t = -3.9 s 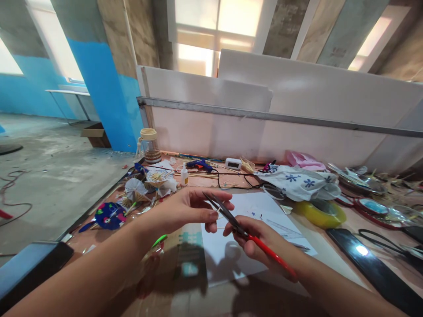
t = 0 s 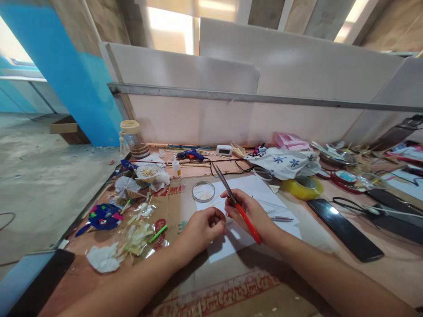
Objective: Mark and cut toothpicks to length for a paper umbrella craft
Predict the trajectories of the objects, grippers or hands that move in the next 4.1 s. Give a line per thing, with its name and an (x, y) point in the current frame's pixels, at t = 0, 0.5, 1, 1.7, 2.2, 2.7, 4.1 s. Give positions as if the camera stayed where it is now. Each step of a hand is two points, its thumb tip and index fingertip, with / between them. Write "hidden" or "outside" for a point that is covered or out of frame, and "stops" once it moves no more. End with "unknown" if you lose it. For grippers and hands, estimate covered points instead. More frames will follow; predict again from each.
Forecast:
red and yellow handled scissors: (235, 202) (239, 194) (241, 196) (247, 204) (240, 215) (233, 219) (234, 222)
wooden toothpick: (225, 220) (228, 216) (231, 215) (195, 189) (203, 192) (208, 202) (211, 208)
left hand: (224, 224)/(224, 226) (230, 218)/(225, 211) (233, 227)/(229, 216) (203, 194)/(207, 177) (208, 201)/(211, 185) (210, 208)/(215, 192) (212, 213)/(220, 198)
right hand: (225, 208)/(221, 198) (225, 202)/(224, 193) (228, 202)/(225, 193) (243, 216)/(237, 211) (235, 231)/(226, 222) (233, 238)/(219, 227) (238, 237)/(220, 229)

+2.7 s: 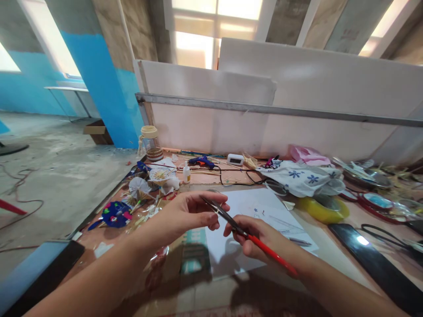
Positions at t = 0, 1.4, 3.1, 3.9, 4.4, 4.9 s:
red and yellow handled scissors: (243, 232) (244, 236) (244, 233) (244, 233) (242, 234) (261, 219)
wooden toothpick: (219, 210) (222, 215) (206, 198) (210, 200) (211, 194) hidden
left hand: (219, 217)/(225, 201) (221, 223)/(230, 208) (211, 201)/(211, 190) (212, 202)/(212, 193) (211, 195)/(218, 195) (216, 213)/(215, 215)

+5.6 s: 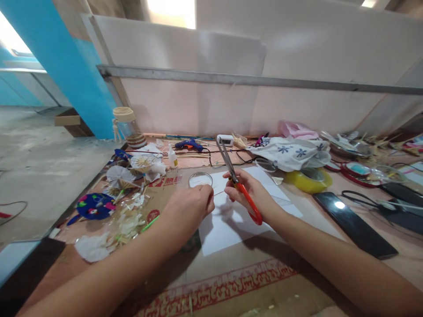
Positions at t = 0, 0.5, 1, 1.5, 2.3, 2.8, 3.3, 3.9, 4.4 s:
red and yellow handled scissors: (237, 183) (240, 188) (238, 189) (232, 199) (228, 207) stops
wooden toothpick: (219, 193) (220, 199) (219, 205) (189, 171) (199, 180) (203, 186) (204, 192) stops
left hand: (208, 199)/(207, 201) (217, 206)/(225, 200) (217, 210)/(222, 204) (191, 180)/(198, 166) (199, 191)/(207, 170) (202, 197)/(211, 179) (205, 203)/(213, 185) stops
right hand: (223, 191)/(225, 180) (225, 196)/(224, 184) (222, 198)/(222, 186) (228, 211)/(220, 205) (225, 222)/(216, 213) (225, 226)/(215, 214) stops

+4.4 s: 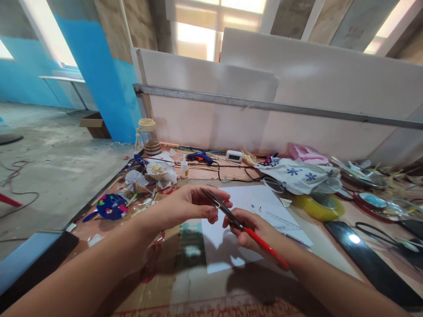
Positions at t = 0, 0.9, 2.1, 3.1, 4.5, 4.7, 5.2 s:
red and yellow handled scissors: (239, 225) (240, 225) (246, 207) (244, 206) (254, 199) (257, 198) (252, 214)
wooden toothpick: (219, 204) (218, 205) (213, 194) hidden hidden hidden hidden
wooden toothpick: hidden hidden hidden (226, 218) (236, 217) (222, 198) (212, 187)
left hand: (219, 216)/(229, 198) (220, 214)/(228, 201) (213, 198)/(212, 202) (215, 216)/(215, 220) (231, 220)/(238, 220) (224, 204)/(230, 195) (214, 196)/(220, 180)
right hand: (237, 242)/(225, 229) (235, 241)/(227, 229) (236, 218)/(232, 209) (234, 219)/(232, 210) (238, 206)/(239, 195) (253, 213)/(243, 201) (249, 232)/(241, 222)

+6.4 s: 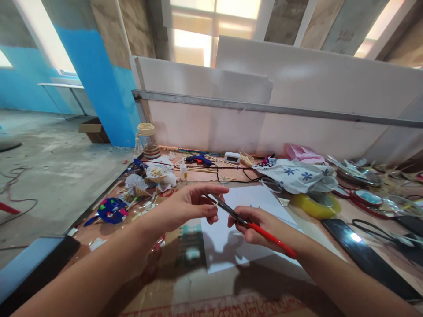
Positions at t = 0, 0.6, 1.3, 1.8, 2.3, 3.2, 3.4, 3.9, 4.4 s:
red and yellow handled scissors: (243, 221) (242, 221) (243, 222) (242, 223) (241, 222) (260, 190) stops
wooden toothpick: (218, 200) (220, 205) (220, 207) (219, 208) (215, 208) hidden hidden hidden hidden
clear pen with red tip: hidden hidden hidden hidden hidden (277, 229) (277, 229) (268, 233) (266, 238)
left hand: (218, 210)/(227, 192) (220, 217)/(231, 197) (221, 218)/(233, 198) (219, 220)/(232, 201) (215, 216)/(225, 199) (208, 196)/(215, 197) (207, 199)/(215, 201) (211, 208)/(216, 210) (214, 230)/(221, 231)
right hand: (248, 239)/(232, 230) (247, 239)/(232, 230) (245, 242)/(230, 229) (242, 241)/(232, 234) (233, 239)/(231, 230) (265, 195)/(256, 185) (264, 195)/(255, 185) (254, 247)/(248, 231) (255, 244)/(249, 223)

